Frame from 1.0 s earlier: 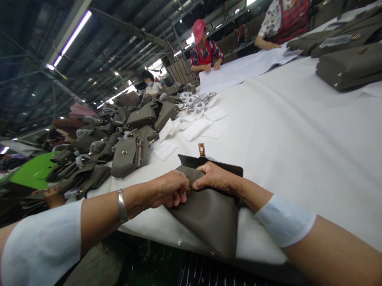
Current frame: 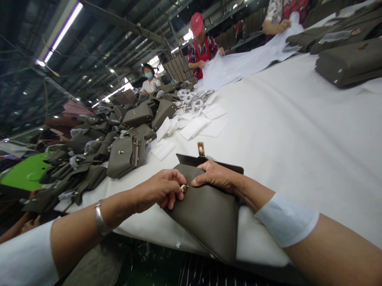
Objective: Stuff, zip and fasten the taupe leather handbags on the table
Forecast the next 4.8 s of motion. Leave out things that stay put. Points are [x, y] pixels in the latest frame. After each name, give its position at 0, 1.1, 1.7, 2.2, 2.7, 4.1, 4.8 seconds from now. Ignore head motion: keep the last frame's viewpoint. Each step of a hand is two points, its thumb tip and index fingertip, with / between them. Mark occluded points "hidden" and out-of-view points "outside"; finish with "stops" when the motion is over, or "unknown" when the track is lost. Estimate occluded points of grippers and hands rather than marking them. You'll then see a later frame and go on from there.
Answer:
taupe leather handbag: [208, 207] [207, 209] [205, 207] [199, 207] [201, 208] [201, 208] [197, 208]
left hand: [183, 190]/[186, 184] [179, 193]/[187, 187] [185, 191]/[189, 182] [185, 193]/[188, 194] [187, 197]/[188, 198] [188, 199]/[189, 199] [178, 187]/[184, 186]
right hand: [195, 186]/[191, 183] [196, 188]/[194, 187] [194, 180]/[191, 181] [187, 190]/[188, 189] [191, 195]/[199, 198] [189, 197]/[194, 202] [185, 196]/[191, 198]

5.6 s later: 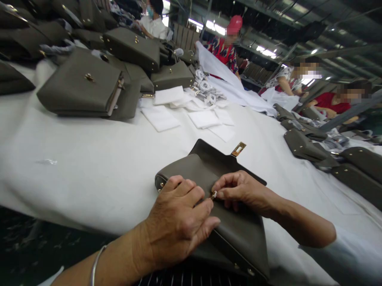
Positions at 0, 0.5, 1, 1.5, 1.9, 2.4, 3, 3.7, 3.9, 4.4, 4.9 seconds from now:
taupe leather handbag: [220, 205] [215, 207] [219, 212] [218, 223] [216, 223] [217, 225] [215, 219] [216, 219] [216, 217] [217, 218] [220, 221]
left hand: [215, 219]/[215, 205] [214, 225]/[210, 217] [210, 210]/[205, 210] [198, 232]/[202, 233] [205, 231]/[210, 231] [206, 233]/[212, 233] [203, 232]/[208, 234] [202, 235]/[209, 233] [202, 233]/[208, 231] [205, 220]/[205, 227] [205, 225]/[211, 225]
right hand: [218, 195]/[215, 193] [214, 198]/[213, 195] [216, 217]/[214, 206] [212, 236]/[215, 242] [218, 226]/[212, 223] [216, 232]/[210, 225] [217, 224]/[210, 224] [213, 224]/[214, 230] [215, 223]/[218, 224] [234, 235]/[232, 239] [215, 216]/[210, 226]

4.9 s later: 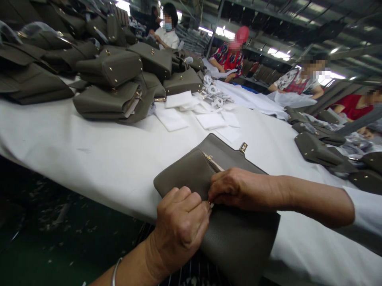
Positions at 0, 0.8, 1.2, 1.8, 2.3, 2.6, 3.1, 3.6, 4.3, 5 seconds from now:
taupe leather handbag: [221, 205] [221, 201] [219, 197] [230, 209] [257, 204] [249, 212] [237, 216] stops
left hand: [207, 207]/[212, 208] [208, 205]/[209, 212] [206, 200]/[206, 204] [210, 203]/[207, 211] [232, 195]/[225, 199] [220, 196]/[218, 199] [208, 205]/[195, 206] [203, 205]/[198, 219] [205, 211]/[199, 215] [203, 205]/[198, 220]
right hand: [216, 201]/[212, 208] [224, 204]/[223, 205] [220, 192]/[214, 190] [224, 181]/[224, 174] [252, 167]/[251, 164] [252, 179]/[244, 165] [222, 204]/[210, 207] [222, 204]/[204, 190] [218, 204]/[204, 205] [222, 203]/[205, 193]

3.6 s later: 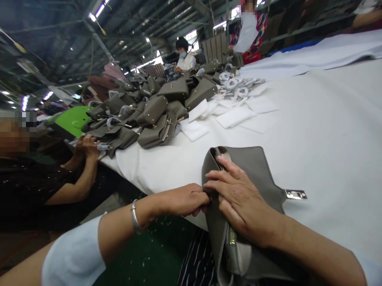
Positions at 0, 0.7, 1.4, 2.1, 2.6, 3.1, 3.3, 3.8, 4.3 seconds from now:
taupe leather handbag: [242, 213] [244, 214] [245, 213] [247, 214] [253, 208] [246, 212] stops
left hand: [207, 201]/[203, 212] [208, 206]/[207, 210] [207, 201]/[204, 213] [207, 204]/[204, 213] [206, 198]/[201, 203] [206, 200]/[201, 207] [206, 203]/[203, 205] stops
right hand: [220, 199]/[203, 188] [216, 199]/[208, 201] [220, 199]/[206, 190] [221, 200]/[209, 199] [216, 196]/[217, 195] [210, 193]/[212, 198] stops

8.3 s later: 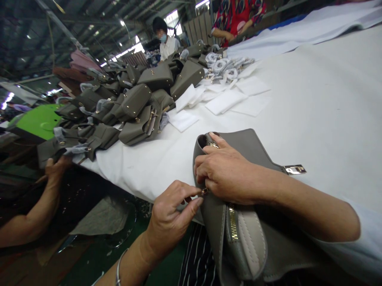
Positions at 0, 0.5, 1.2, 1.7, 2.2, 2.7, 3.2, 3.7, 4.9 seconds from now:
left hand: [198, 197]/[203, 192] [196, 196]/[199, 201] [202, 194]/[197, 195] [198, 193]/[200, 193] [199, 199]/[200, 203] [197, 196]/[199, 204] [193, 200]/[194, 209] [197, 200]/[194, 210] [189, 201]/[193, 199]
right hand: [206, 180]/[204, 186] [204, 179]/[206, 185] [204, 182]/[205, 186] [205, 185]/[205, 188] [204, 186]/[207, 192] [199, 186]/[203, 189] stops

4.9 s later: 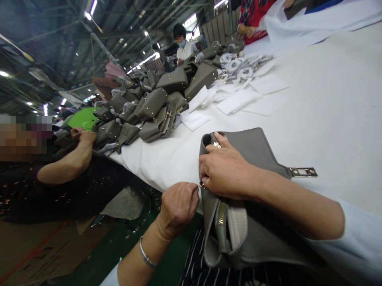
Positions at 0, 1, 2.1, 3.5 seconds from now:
taupe leather handbag: [247, 199] [255, 197] [284, 167] [284, 168]
left hand: [195, 191]/[197, 189] [227, 173]/[232, 172] [237, 165]/[240, 165] [270, 209]/[263, 209]
right hand: [203, 177]/[207, 180] [244, 166]/[221, 151] [334, 206]/[317, 176] [339, 209]/[319, 179]

